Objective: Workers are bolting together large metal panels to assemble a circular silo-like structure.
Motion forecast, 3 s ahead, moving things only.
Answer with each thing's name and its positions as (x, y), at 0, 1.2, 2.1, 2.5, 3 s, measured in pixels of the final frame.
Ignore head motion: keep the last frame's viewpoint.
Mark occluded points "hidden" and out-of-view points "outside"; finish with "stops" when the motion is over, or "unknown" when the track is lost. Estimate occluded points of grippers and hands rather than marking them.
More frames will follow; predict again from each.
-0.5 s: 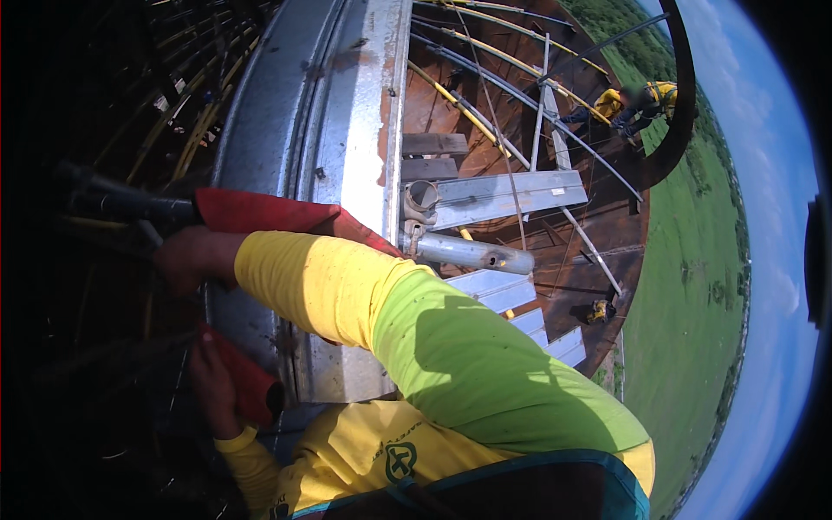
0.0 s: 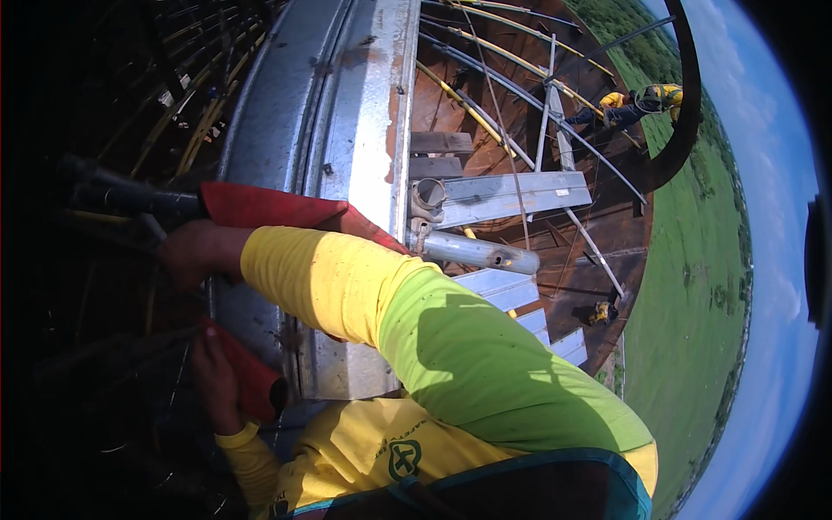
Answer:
slim grey metal wrench: (155, 227) (154, 272) (149, 270) (155, 273) (158, 268)

